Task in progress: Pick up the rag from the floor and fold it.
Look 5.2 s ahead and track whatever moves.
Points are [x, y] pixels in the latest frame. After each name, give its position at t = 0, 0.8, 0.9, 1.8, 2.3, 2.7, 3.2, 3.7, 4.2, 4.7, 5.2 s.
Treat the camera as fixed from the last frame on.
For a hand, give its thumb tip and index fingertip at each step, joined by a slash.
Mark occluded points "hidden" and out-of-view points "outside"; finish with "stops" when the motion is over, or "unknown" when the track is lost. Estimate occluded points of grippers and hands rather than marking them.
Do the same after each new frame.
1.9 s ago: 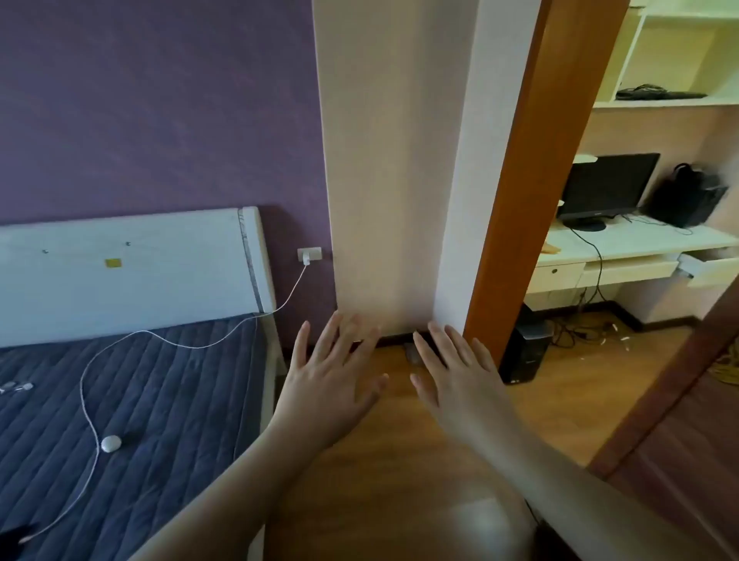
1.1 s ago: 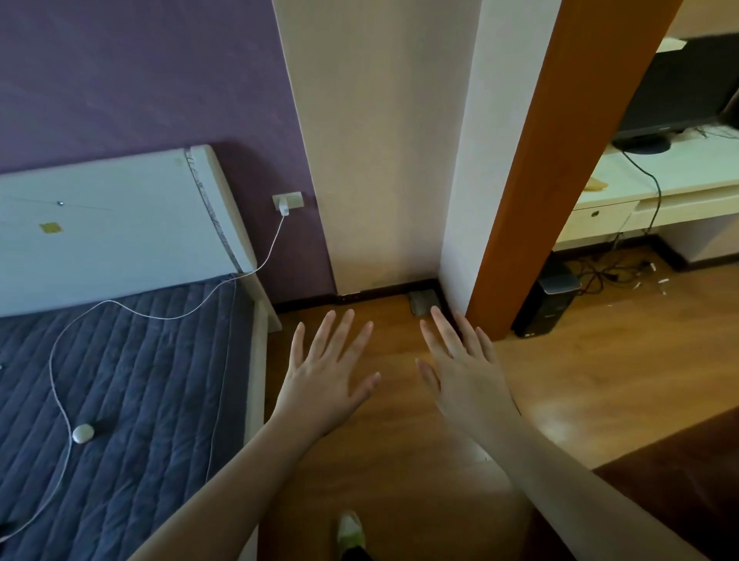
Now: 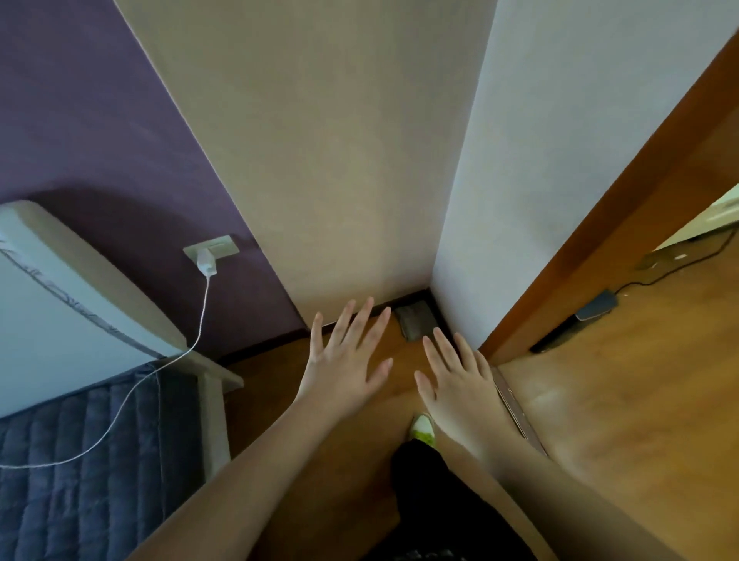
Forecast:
gray cloth rag: [416, 320] [416, 320] [416, 320] [416, 320] [416, 320] [402, 345] [404, 359] [398, 363] stops
left hand: [389, 355]/[382, 309] [374, 296]/[373, 274] [374, 304]/[373, 283] [379, 343]/[380, 323] [381, 344]/[381, 327] [385, 366]/[385, 349] [385, 374]/[393, 368] [389, 372]/[393, 369] [383, 358]/[382, 354] [384, 356]/[377, 349] [384, 355]/[379, 347]
right hand: [416, 368]/[425, 334] [391, 303]/[400, 287] [389, 311]/[398, 295] [400, 338]/[398, 320] [410, 346]/[404, 331] [401, 373]/[397, 361] [405, 385]/[404, 379] [408, 380]/[408, 369] [408, 360]/[411, 358] [408, 361]/[415, 355] [408, 369]/[408, 360]

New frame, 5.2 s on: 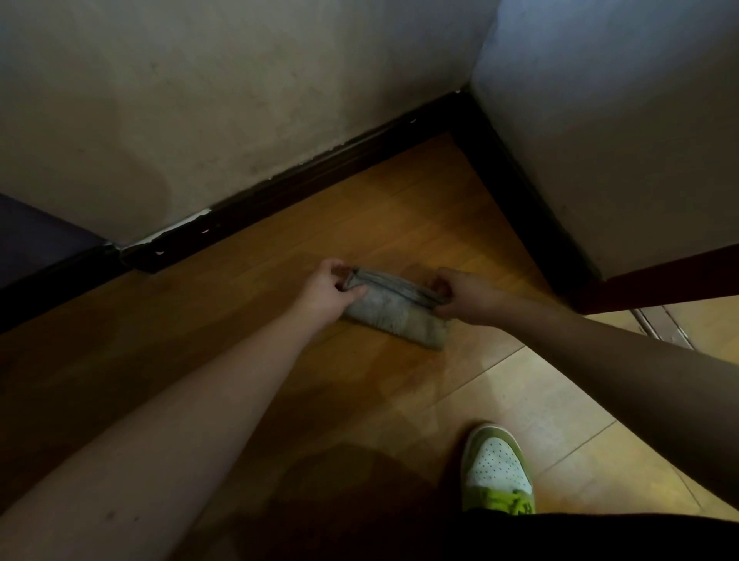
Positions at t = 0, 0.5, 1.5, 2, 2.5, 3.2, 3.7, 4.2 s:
gray cloth rag: [395, 307] [385, 318] [389, 288] [378, 280] [377, 289] [374, 267] [375, 262] [374, 256]
left hand: [368, 286]/[348, 266] [378, 318]/[390, 295] [373, 288]/[368, 260] [348, 282]/[355, 254] [363, 276]/[362, 270] [362, 279]/[366, 248] [359, 274]/[367, 259] [376, 287]/[365, 247]
right hand: [431, 312]/[428, 289] [403, 327]/[387, 302] [399, 274]/[388, 257] [397, 271]/[373, 256] [389, 249]/[374, 266] [389, 274]/[377, 246] [380, 259]/[371, 250] [395, 257]/[383, 237]

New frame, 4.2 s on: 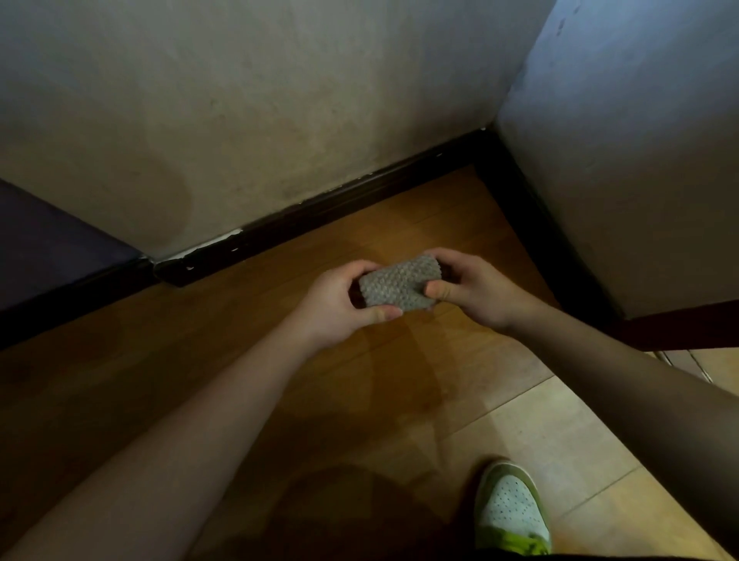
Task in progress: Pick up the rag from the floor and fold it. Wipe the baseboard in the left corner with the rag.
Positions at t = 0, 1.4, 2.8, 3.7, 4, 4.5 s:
gray cloth rag: [400, 285] [370, 240] [232, 295] [77, 414] [38, 379] outside
left hand: [400, 315]/[391, 275] [381, 247]/[362, 237] [250, 310]/[222, 288] [103, 414]/[56, 422] [61, 376]/[22, 392] [10, 373]/outside
right hand: [421, 287]/[409, 266] [403, 296]/[388, 252] [298, 283]/[292, 260] [214, 375]/[190, 350] [219, 375]/[187, 354] [222, 375]/[188, 354]

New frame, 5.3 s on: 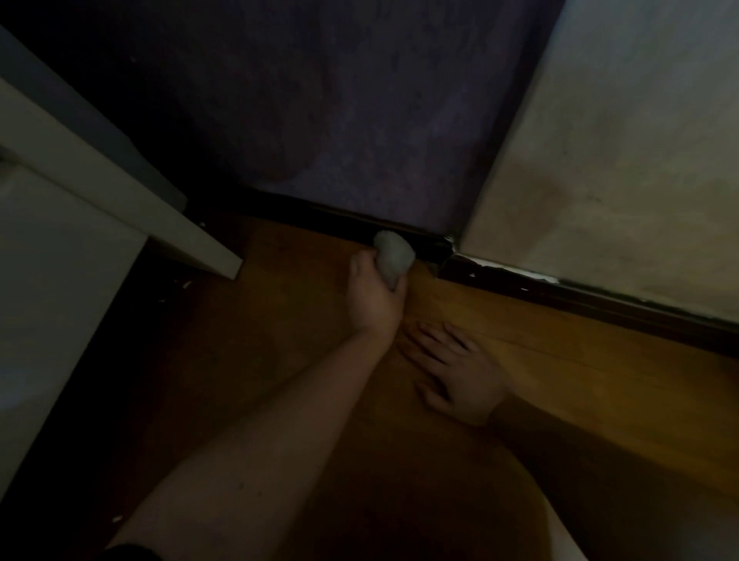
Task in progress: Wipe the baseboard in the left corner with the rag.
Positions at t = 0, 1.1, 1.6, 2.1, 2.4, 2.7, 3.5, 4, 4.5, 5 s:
gray cloth rag: [393, 257] [355, 228] [429, 254] [263, 233] [288, 230] [400, 266] [436, 294] [462, 290] [483, 293] [559, 326]
left hand: [399, 276]/[379, 262] [371, 245]/[345, 218] [426, 276]/[415, 238] [278, 246]/[246, 227] [300, 242]/[269, 231] [401, 285]/[387, 256] [446, 312]/[425, 283] [483, 310]/[448, 288] [503, 312]/[465, 292] [555, 349]/[546, 310]
right hand: [419, 382]/[403, 339] [418, 381]/[403, 341] [420, 382]/[403, 341] [418, 378]/[405, 340] [419, 379]/[403, 339] [422, 380]/[405, 340] [533, 488]/[548, 431] [541, 530]/[587, 458] stops

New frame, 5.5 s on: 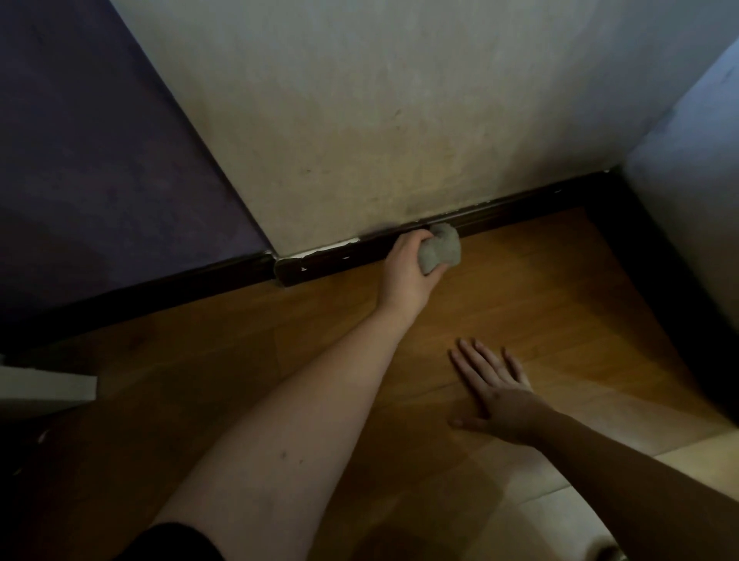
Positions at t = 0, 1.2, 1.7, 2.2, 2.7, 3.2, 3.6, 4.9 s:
gray cloth rag: [439, 248] [392, 293] [381, 264] [267, 298] [427, 308] [502, 295] [556, 276] [588, 207]
left hand: [445, 264]/[428, 241] [389, 304]/[376, 285] [378, 271]/[362, 255] [271, 311]/[247, 303] [434, 315]/[412, 297] [504, 309]/[493, 285] [555, 291]/[546, 271] [580, 220]/[567, 208]
right hand: [450, 420]/[454, 347] [450, 420]/[454, 350] [451, 420]/[453, 348] [451, 420]/[454, 348] [453, 414]/[454, 347] [549, 380]/[581, 339] [552, 380]/[574, 344] [552, 387]/[570, 348]

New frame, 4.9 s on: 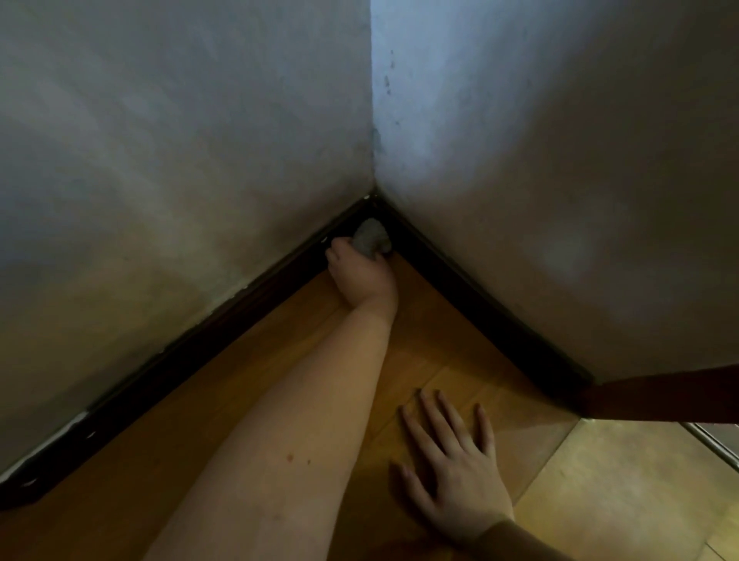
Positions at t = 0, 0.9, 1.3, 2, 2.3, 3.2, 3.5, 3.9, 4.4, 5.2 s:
gray cloth rag: [371, 237] [211, 372] [128, 441] [285, 336] [357, 262] [310, 270] [227, 334] [122, 422] [312, 313] [382, 202]
left hand: [369, 253]/[353, 245] [217, 386]/[193, 382] [134, 461]/[108, 445] [292, 342]/[274, 330] [363, 273]/[340, 262] [309, 283]/[292, 275] [227, 341]/[206, 340] [120, 429]/[92, 428] [312, 327]/[293, 313] [364, 207]/[362, 187]
right hand: [399, 467]/[406, 406] [407, 452]/[412, 400] [405, 454]/[410, 400] [408, 452]/[412, 401] [404, 454]/[410, 401] [406, 461]/[408, 403] [407, 453]/[411, 399] [410, 454]/[413, 402] stops

